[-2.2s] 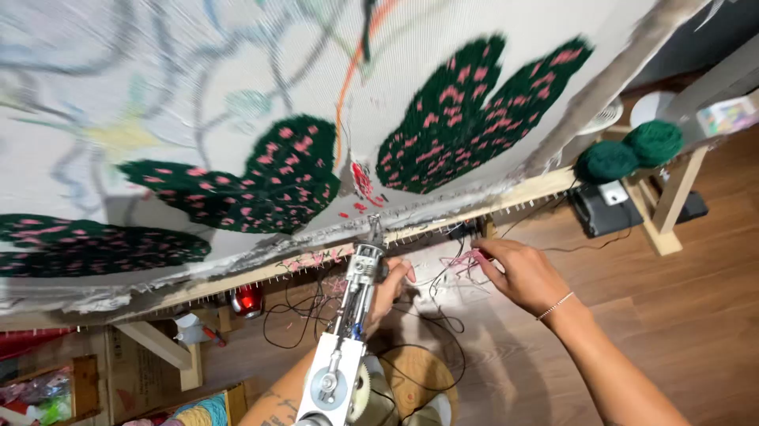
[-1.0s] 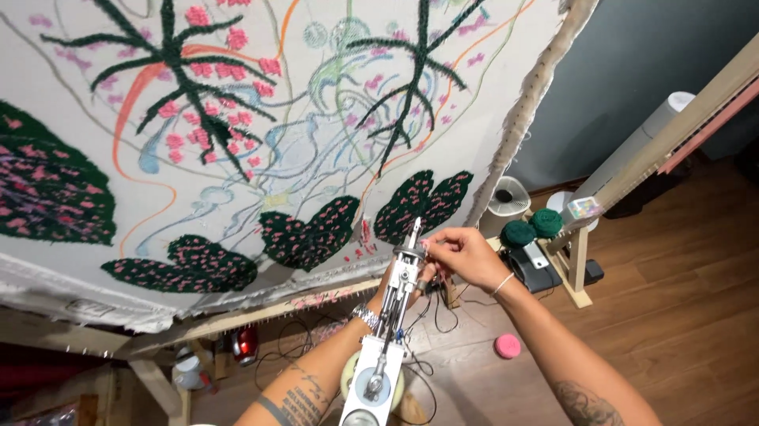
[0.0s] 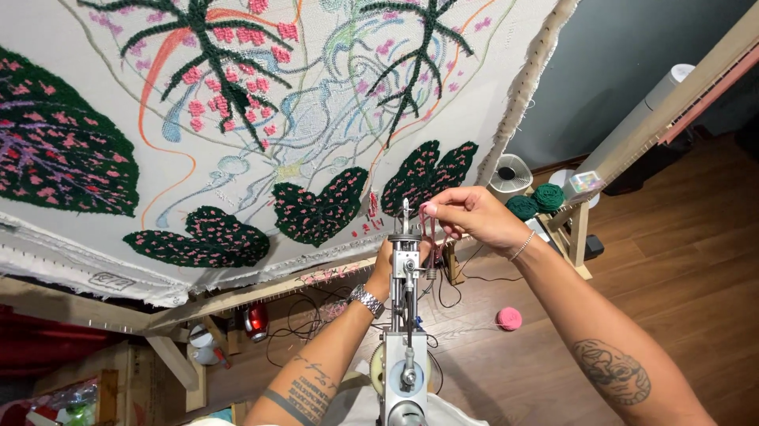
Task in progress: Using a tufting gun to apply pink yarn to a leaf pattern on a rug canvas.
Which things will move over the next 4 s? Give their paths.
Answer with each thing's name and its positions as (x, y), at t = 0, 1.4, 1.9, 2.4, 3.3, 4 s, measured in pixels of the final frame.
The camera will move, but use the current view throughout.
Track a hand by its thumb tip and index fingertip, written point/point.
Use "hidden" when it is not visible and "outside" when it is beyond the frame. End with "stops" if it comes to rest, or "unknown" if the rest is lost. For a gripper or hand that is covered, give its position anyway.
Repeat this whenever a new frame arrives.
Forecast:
white and silver tufting gun: (406, 331) (340, 334) (367, 326) (371, 330) (378, 332) (357, 330)
pink yarn strand: (425, 220) (484, 295) (587, 262) (579, 251) (402, 268) (471, 248)
left hand: (426, 246)/(419, 260) (351, 249)/(349, 261) (387, 247)/(382, 260) (389, 248)/(381, 266) (388, 245)/(395, 255) (352, 240)/(365, 249)
right hand: (431, 209)/(426, 217) (621, 343)/(625, 347) outside unknown

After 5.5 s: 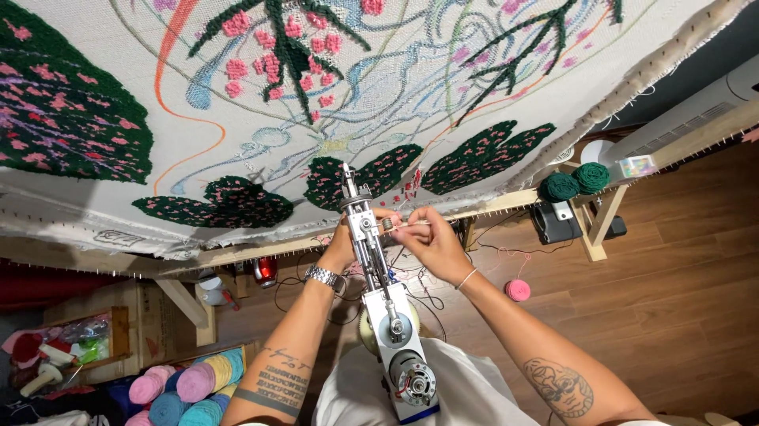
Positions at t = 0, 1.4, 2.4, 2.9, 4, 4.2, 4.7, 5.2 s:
white and silver tufting gun: (383, 296) (380, 293) (388, 301) (395, 312) (393, 309) (390, 303) stops
pink yarn strand: (403, 234) (395, 234) (403, 253) (410, 257) (405, 253) (403, 248) (399, 241) (399, 217)
wire yarn threader with tassel: (413, 224) (424, 206) (391, 182) (388, 186) (389, 175) (437, 188) (409, 225) (410, 208)
left hand: (386, 224)/(394, 217) (383, 218)/(387, 215) (395, 224)/(398, 223) (382, 223)/(386, 220) (404, 227)/(403, 228) (399, 222)/(404, 222) (393, 218)/(398, 217) (392, 218)/(396, 220)
right hand: (402, 235)/(412, 226) (411, 201)/(410, 199) (382, 167)/(382, 165) (368, 192)/(358, 181) (386, 179)/(380, 168) (422, 183)/(422, 181) (400, 234)/(398, 217) (405, 223)/(401, 197)

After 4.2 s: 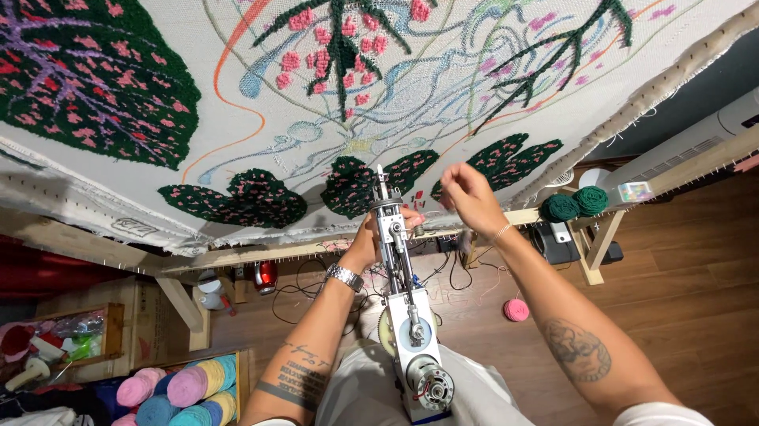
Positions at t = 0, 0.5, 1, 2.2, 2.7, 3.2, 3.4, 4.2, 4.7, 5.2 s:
pink yarn strand: (420, 246) (415, 241) (417, 217) (422, 239) (422, 232) (419, 242) (420, 242) (420, 246) stops
wire yarn threader with tassel: (448, 195) (421, 229) (425, 212) (451, 231) (433, 233) (443, 244) (442, 243) (437, 219) (433, 221) (436, 228)
left hand: (418, 222)/(421, 222) (411, 218)/(414, 218) (411, 218)/(413, 221) (415, 227)/(418, 223) (415, 224)/(417, 223) (411, 223)/(421, 213) (411, 222)/(421, 212) (412, 232)/(420, 212) (391, 243)/(402, 229) (402, 247)/(412, 241)
right hand: (439, 187)/(439, 186) (417, 233)/(416, 218) (424, 221)/(421, 198) (441, 216)/(435, 219) (429, 223)/(423, 218) (439, 259)/(438, 240) (435, 260)/(441, 242) (426, 233)/(432, 221) (419, 236)/(425, 221) (430, 237)/(433, 219)

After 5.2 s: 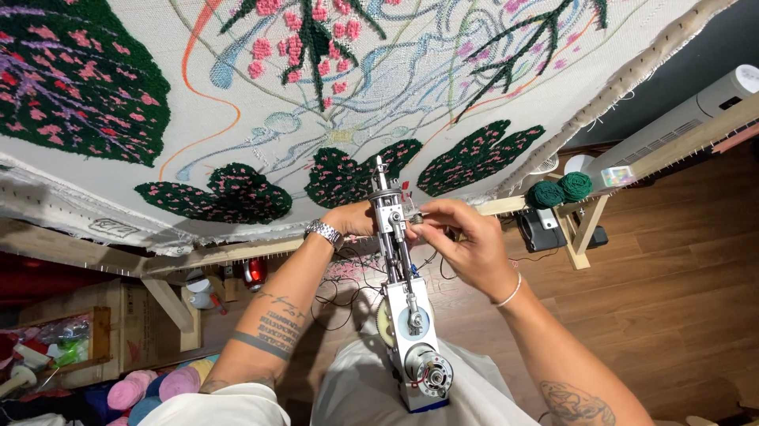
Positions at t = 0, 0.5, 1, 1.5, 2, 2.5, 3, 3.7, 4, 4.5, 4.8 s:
white and silver tufting gun: (406, 286) (404, 286) (406, 287) (408, 289) (411, 289) (413, 289) (414, 293) (411, 292) (414, 295) (421, 307) (422, 312)
pink yarn strand: (413, 240) (414, 240) (417, 240) (419, 224) (425, 229) (430, 201) (430, 225) (431, 227) (446, 231) (459, 226) (465, 230)
wire yarn threader with tassel: (429, 218) (441, 222) (458, 220) (450, 217) (458, 224) (463, 214) (459, 234) (466, 239) (477, 244) (494, 251) (503, 245)
left hand: (395, 239)/(405, 233) (400, 237)/(404, 230) (405, 238)/(415, 235) (407, 238)/(413, 227) (408, 236)/(415, 227) (419, 234)/(426, 218) (425, 229)/(435, 220) (417, 226)/(426, 219) (424, 229)/(433, 226) (430, 244)/(435, 235) (433, 251)/(439, 244)
right hand: (422, 227)/(426, 209) (417, 234)/(412, 215) (434, 231)/(432, 215) (431, 207)/(423, 204) (433, 210)/(427, 204) (431, 182)/(429, 179) (434, 210)/(432, 208) (444, 237)/(440, 233) (461, 243)/(459, 238) (479, 220)/(474, 220) (493, 220)/(491, 218)

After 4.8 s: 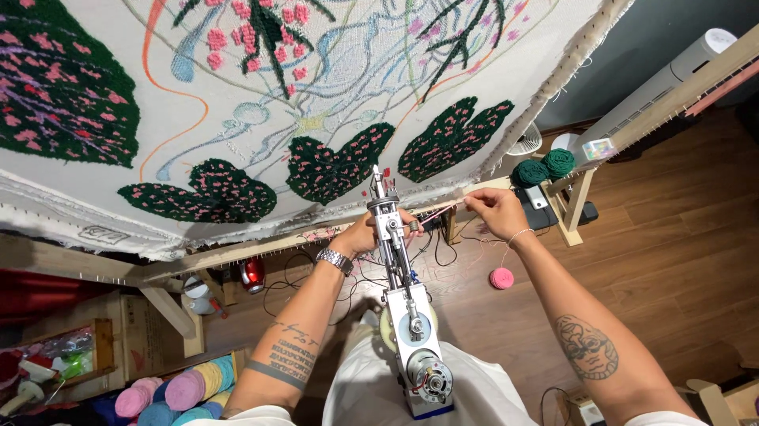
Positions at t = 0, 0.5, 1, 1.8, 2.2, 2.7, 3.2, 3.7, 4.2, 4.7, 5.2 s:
white and silver tufting gun: (404, 293) (410, 298) (412, 300) (416, 302) (417, 300) (419, 299) (411, 294) (410, 292) (413, 293) (414, 295) (417, 299)
pink yarn strand: (442, 212) (461, 214) (447, 220) (424, 218) (424, 217) (429, 218) (419, 207) stops
wire yarn threader with tassel: (480, 222) (510, 233) (512, 209) (413, 187) (406, 183) (389, 178) (357, 195) (359, 186) (360, 183) (370, 177) (397, 176)
left hand: (409, 233)/(415, 226) (418, 239)/(423, 230) (422, 241)/(425, 234) (423, 237)/(434, 228) (421, 239)/(423, 223) (423, 242)/(426, 221) (412, 232)/(414, 181) (416, 230)/(411, 176) (410, 223)/(413, 219) (414, 228)/(416, 218) (414, 228)/(417, 213)
right hand: (468, 199)/(466, 198) (496, 203)/(495, 200) (507, 176)/(511, 171) (412, 187)/(403, 177) (408, 183)/(396, 169) (408, 192)/(403, 187) (435, 194)/(427, 181) (436, 199)/(427, 186) (419, 185)/(416, 173) (405, 189)/(399, 176) (412, 179)/(391, 167)

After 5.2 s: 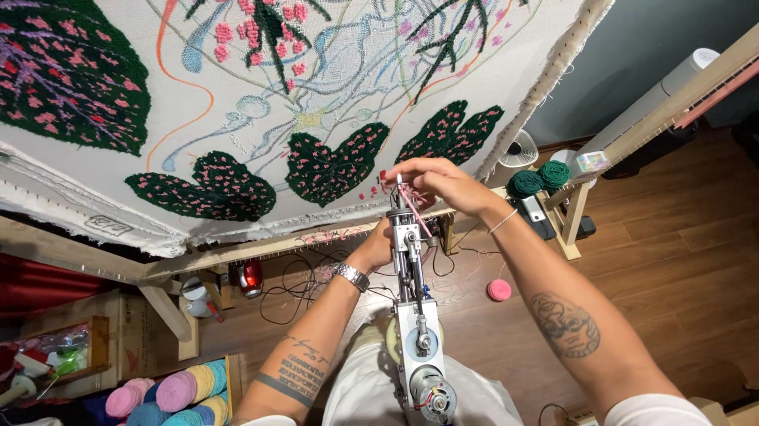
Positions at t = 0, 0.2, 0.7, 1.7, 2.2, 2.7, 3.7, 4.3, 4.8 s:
white and silver tufting gun: (415, 306) (414, 307) (416, 310) (414, 307) (406, 301) (382, 288) (352, 275) (346, 269) (341, 262)
pink yarn strand: (415, 212) (412, 211) (416, 214) (433, 220) (406, 211) (392, 203) (343, 200) (335, 195) (354, 204)
wire yarn threader with tassel: (397, 183) (413, 195) (421, 200) (502, 276) (452, 267) (478, 173) (406, 126) (398, 131) (398, 131)
left hand: (413, 237)/(416, 222) (410, 233)/(411, 219) (412, 240)/(413, 222) (430, 234)/(437, 224) (415, 224)/(423, 219) (375, 220)/(378, 216) (343, 206)/(348, 208) (346, 212)/(342, 198) (327, 178)/(340, 163)
right hand: (411, 187)/(391, 175) (403, 190)/(386, 187) (410, 193)/(397, 194) (487, 228)/(484, 230) (433, 232)/(429, 235) (480, 155)/(473, 157) (420, 94)/(422, 97) (381, 175)/(373, 169) (379, 196)/(374, 201)

